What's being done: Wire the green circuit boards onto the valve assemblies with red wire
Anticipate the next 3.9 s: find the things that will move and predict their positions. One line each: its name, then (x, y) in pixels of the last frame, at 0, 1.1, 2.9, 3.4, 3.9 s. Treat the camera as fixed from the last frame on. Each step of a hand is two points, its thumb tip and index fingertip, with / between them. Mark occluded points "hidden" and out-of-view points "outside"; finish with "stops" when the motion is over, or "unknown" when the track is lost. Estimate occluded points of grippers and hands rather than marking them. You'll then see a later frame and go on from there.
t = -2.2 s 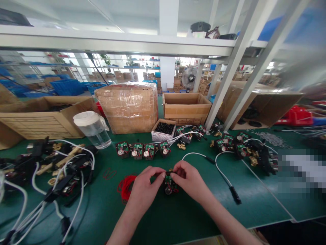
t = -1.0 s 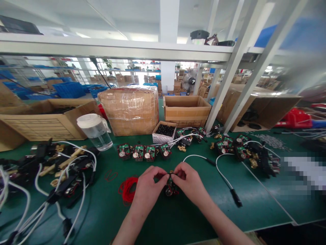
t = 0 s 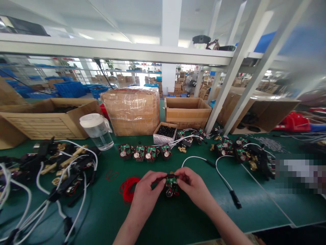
left hand: (164, 179)/(167, 176) (163, 195)/(166, 176) unknown
right hand: (177, 181)/(175, 176) (179, 196)/(174, 176) unknown

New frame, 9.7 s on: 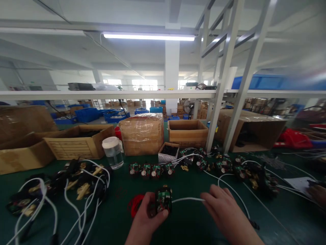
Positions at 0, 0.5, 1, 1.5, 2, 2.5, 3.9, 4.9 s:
valve assembly with green circuit board and white cable: (163, 201) (171, 197) (173, 197) stops
short thin red wire: hidden hidden hidden hidden hidden hidden (151, 212) (173, 209)
left hand: (168, 210)/(161, 200) (173, 209)/(164, 190) (168, 214)/(164, 185) (140, 195)/(145, 193) (137, 195)/(140, 198) (140, 197)/(143, 199) (145, 209)/(148, 209) (153, 205)/(167, 195)
right hand: (205, 201)/(201, 204) (193, 188)/(192, 185) (193, 197)/(189, 189) (196, 196)/(193, 188) (183, 206)/(179, 194) (152, 217)/(144, 213) (157, 215)/(156, 219) (177, 205)/(177, 210)

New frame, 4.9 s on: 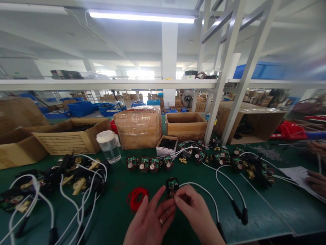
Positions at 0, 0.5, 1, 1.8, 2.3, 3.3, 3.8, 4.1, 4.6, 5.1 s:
short thin red wire: (172, 201) (159, 226) (154, 234) (159, 233) (162, 244) (162, 241) (162, 239) (170, 223) (176, 199) (180, 185)
left hand: (151, 198)/(165, 187) (152, 201)/(171, 192) (139, 206)/(161, 192) (143, 202)/(163, 189) (153, 203)/(170, 193) (155, 206)/(170, 193) (156, 204)/(175, 196) (158, 204)/(180, 202) (173, 203)/(175, 199) (171, 182)/(171, 185)
right hand: (176, 198)/(176, 202) (169, 225)/(164, 227) (181, 208)/(175, 209) (170, 215)/(172, 222) (169, 243)/outside outside/(152, 242) (174, 230)/(172, 234) (181, 211)/(181, 216) (181, 198)/(182, 199) (184, 180)/(183, 183)

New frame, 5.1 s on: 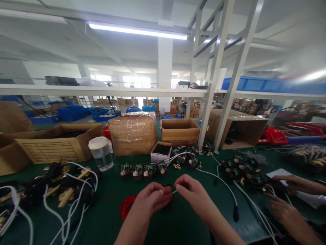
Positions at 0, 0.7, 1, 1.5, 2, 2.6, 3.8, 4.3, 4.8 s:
short thin red wire: (173, 191) (166, 218) (164, 229) (164, 229) (159, 218) (166, 198) (167, 193) (166, 189) (166, 187)
left hand: (164, 188)/(164, 191) (147, 226)/(150, 215) (149, 230)/(154, 222) (147, 241)/(156, 227) (151, 216)/(155, 220) (158, 196)/(161, 202) (158, 191)/(161, 196) (158, 186)/(160, 190) (159, 186)/(161, 190)
right hand: (177, 186)/(176, 189) (173, 233)/(171, 226) (181, 227)/(176, 228) (179, 232)/(172, 232) (169, 221)/(164, 222) (172, 197)/(172, 199) (174, 195)/(173, 196) (173, 187)/(171, 189) (172, 186)/(170, 189)

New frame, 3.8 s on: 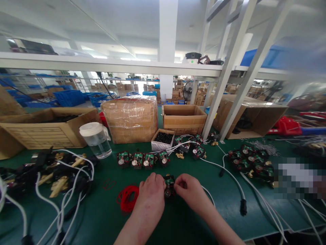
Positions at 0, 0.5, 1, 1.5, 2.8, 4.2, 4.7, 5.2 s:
short thin red wire: (170, 185) (168, 180) (168, 179) (169, 178) (169, 178) (169, 178) (169, 176) (168, 178)
left hand: (159, 184)/(162, 188) (159, 177)/(162, 182) (160, 178)/(163, 181) (162, 178)/(165, 179) (162, 178)/(165, 180) (165, 177)/(169, 178) (165, 177)/(167, 178) (163, 179)/(166, 178)
right hand: (177, 187)/(176, 188) (176, 179)/(174, 181) (175, 178)/(173, 180) (175, 178)/(174, 178) (173, 177)/(173, 176) (171, 179)/(172, 178) (172, 175)/(172, 176) (172, 179)/(171, 177)

